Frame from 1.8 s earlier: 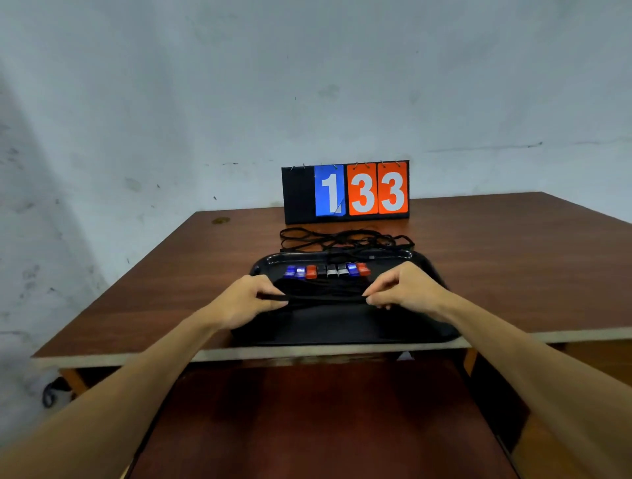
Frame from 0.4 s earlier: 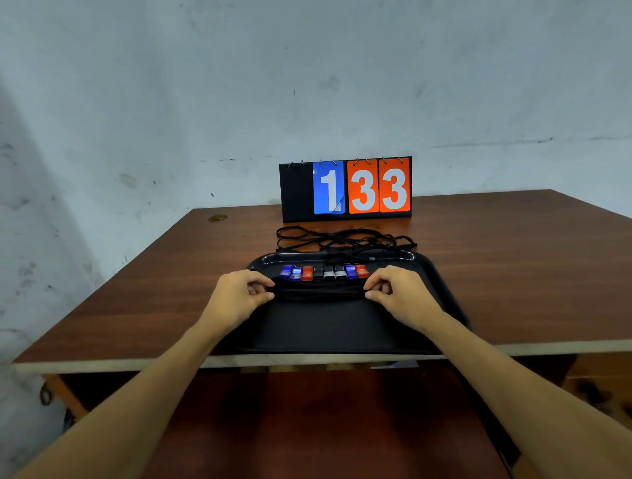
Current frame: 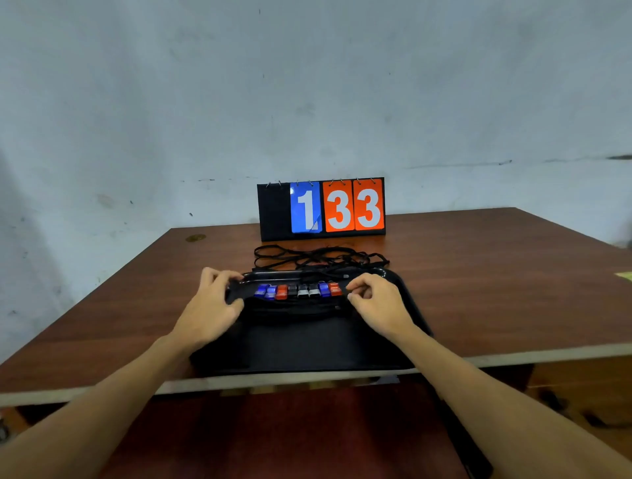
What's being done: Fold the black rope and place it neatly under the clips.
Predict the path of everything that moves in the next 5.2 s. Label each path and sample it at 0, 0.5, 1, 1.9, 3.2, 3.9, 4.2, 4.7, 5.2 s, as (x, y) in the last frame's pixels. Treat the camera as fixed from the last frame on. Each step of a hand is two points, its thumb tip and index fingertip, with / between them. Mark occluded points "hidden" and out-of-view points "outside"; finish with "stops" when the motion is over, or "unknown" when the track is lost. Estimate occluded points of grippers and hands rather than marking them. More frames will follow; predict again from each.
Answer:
black rope: hidden hidden (324, 251) (367, 187) (299, 311) (294, 323) (288, 317) (295, 326) (295, 326)
left hand: (243, 299)/(244, 278) (304, 274)/(312, 266) (310, 255)/(320, 246) (368, 186)/(379, 202) (255, 307)/(258, 302) (249, 323)/(254, 317) (242, 321)/(246, 313) (257, 322)/(255, 286) (335, 263)/(342, 254)
right hand: (353, 294)/(348, 290) (362, 275)/(352, 275) (341, 266)/(344, 265) (422, 151)/(413, 149) (342, 311)/(341, 314) (339, 325)/(334, 320) (333, 312)/(331, 312) (332, 296)/(329, 278) (381, 260)/(377, 250)

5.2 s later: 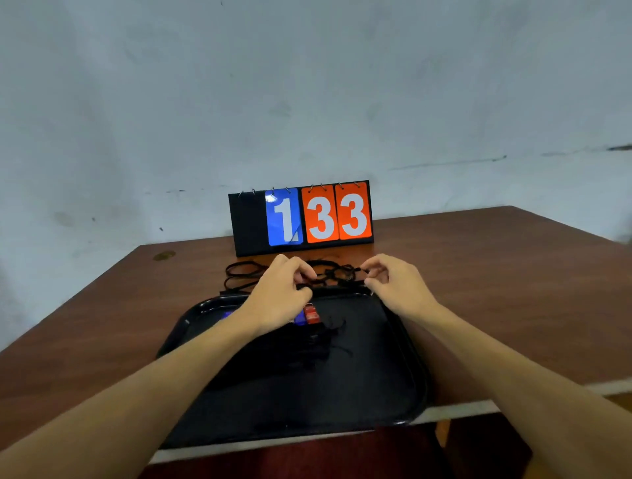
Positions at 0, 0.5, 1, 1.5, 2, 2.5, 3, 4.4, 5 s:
black rope: hidden (341, 271) (326, 242) (318, 248) (314, 248) (319, 271) (315, 323) (283, 288) (279, 307)
left hand: (309, 287)/(318, 275) (319, 276)/(327, 262) (326, 237)/(327, 218) (327, 237)/(325, 244) (313, 247)/(317, 250) (315, 240)/(318, 233) (313, 217)/(313, 215) (262, 264)/(255, 278) (206, 296)/(226, 297)
right hand: (366, 279)/(361, 266) (351, 269)/(348, 270) (334, 215)/(330, 219) (348, 203)/(342, 201) (368, 193)/(352, 201) (326, 207)/(331, 232) (311, 192)/(307, 208) (271, 243)/(280, 277) (296, 288)/(299, 315)

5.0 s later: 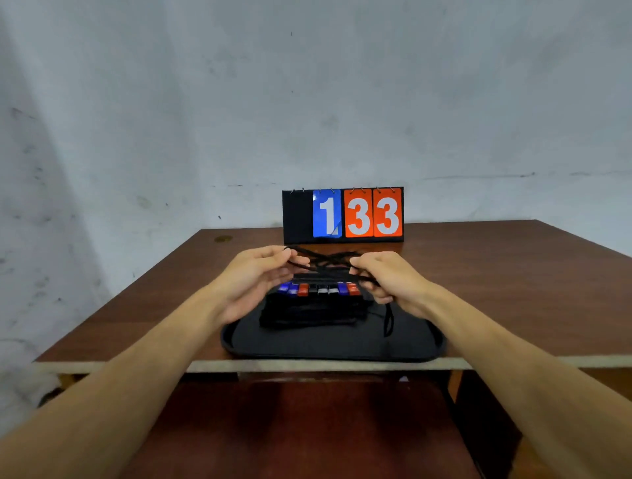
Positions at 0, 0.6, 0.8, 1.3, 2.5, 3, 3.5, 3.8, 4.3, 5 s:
black rope: (341, 269) (323, 301) (319, 309) (312, 308) (310, 323) (311, 317) (311, 315) (319, 323) stops
left hand: (291, 256)/(303, 259) (283, 300)/(289, 296) (279, 310)/(287, 303) (266, 309)/(276, 298) (264, 322)/(272, 318) (266, 315)/(268, 309) (258, 306)/(268, 304) (264, 287)/(277, 280) (325, 256)/(333, 256) (352, 268)/(349, 269)
right hand: (352, 258)/(353, 276) (350, 292)/(357, 311) (353, 302)/(354, 311) (352, 309)/(349, 310) (352, 322)/(348, 320) (357, 316)/(353, 311) (356, 313)/(353, 311) (373, 290)/(367, 293) (378, 259)/(373, 258) (376, 257)/(372, 254)

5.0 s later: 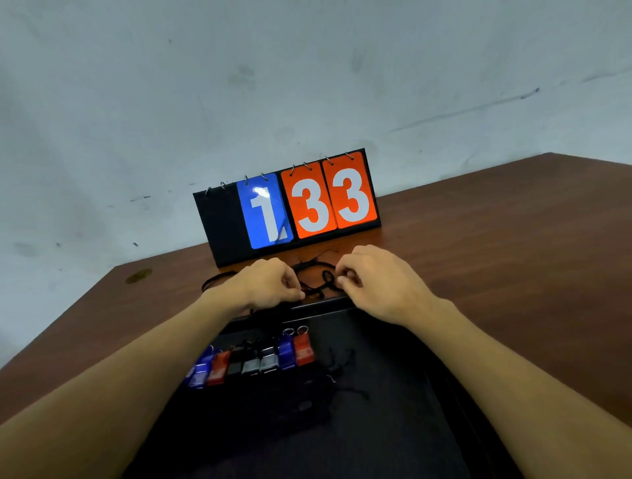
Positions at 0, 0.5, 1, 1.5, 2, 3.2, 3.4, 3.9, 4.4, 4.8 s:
red whistle clip: hidden hidden (294, 274) (319, 260) (320, 300) (319, 349) stops
black rope: hidden hidden hidden hidden hidden hidden hidden (322, 281) (265, 258) (217, 243)
left hand: (306, 294)/(303, 295) (300, 296)/(298, 298) (297, 245)/(297, 248) (315, 231)/(316, 242) (298, 268)/(310, 266) (296, 319)/(305, 300) (300, 286)/(307, 280) (316, 295)/(326, 290) (267, 204)/(266, 206) (227, 170)/(233, 168)
right hand: (336, 273)/(331, 267) (335, 279)/(329, 271) (329, 269)/(323, 254) (313, 284)/(313, 228) (312, 321)/(314, 281) (327, 279)/(330, 281) (342, 271)/(338, 273) (352, 275)/(337, 278) (316, 242)/(311, 230) (207, 165)/(222, 162)

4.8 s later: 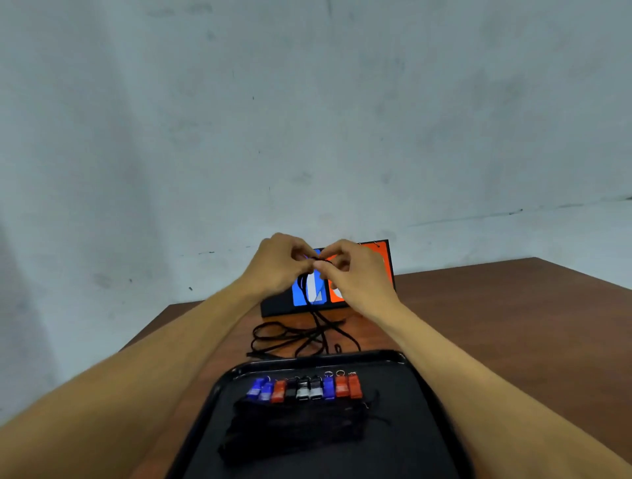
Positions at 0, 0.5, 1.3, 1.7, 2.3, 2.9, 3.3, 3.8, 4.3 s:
black rope: (309, 301) (294, 298) (302, 328) (291, 369) (293, 458) (286, 454) (287, 448) (286, 455) (286, 455)
left hand: (317, 258)/(317, 256) (294, 304)/(293, 319) (254, 284)/(274, 288) (231, 360)/(251, 365) (231, 470)/(240, 455) (228, 455)/(228, 449) (222, 448)/(223, 438) (218, 405)/(222, 402) (227, 371)/(237, 370)
right hand: (313, 258)/(318, 255) (375, 221)/(371, 220) (326, 345)/(321, 368) (345, 375)/(342, 406) (355, 441)/(344, 444) (348, 444)/(348, 445) (351, 440)/(349, 437) (345, 412)/(352, 420) (321, 348)/(320, 347)

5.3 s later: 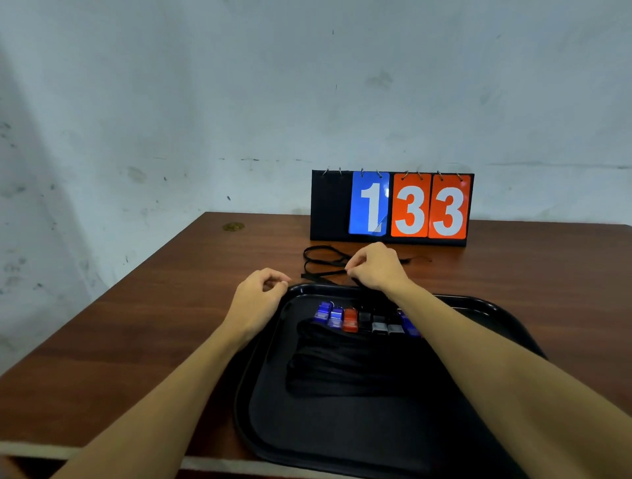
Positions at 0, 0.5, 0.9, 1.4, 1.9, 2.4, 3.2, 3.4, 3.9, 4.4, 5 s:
black rope: (338, 264) (372, 256) (403, 250) (505, 269) (503, 317) (460, 401) (483, 416) (537, 410) (580, 337) (516, 360) (472, 356)
left hand: (283, 280)/(290, 280) (308, 255)/(313, 238) (386, 281)/(369, 218) (489, 279)/(475, 283) (475, 256)/(468, 254) (429, 348)/(412, 317) (479, 347)/(484, 300) (536, 305)/(540, 279) (442, 185)/(465, 190) (426, 233)/(441, 230) (400, 328)/(402, 310)
right hand: (350, 267)/(347, 268) (372, 207)/(364, 200) (415, 157)/(401, 143) (541, 115)/(532, 95) (508, 251)/(492, 244) (486, 403)/(465, 396) (483, 328)/(485, 335) (494, 296)/(492, 301) (531, 255)/(511, 270) (520, 264)/(510, 326) (466, 290)/(467, 334)

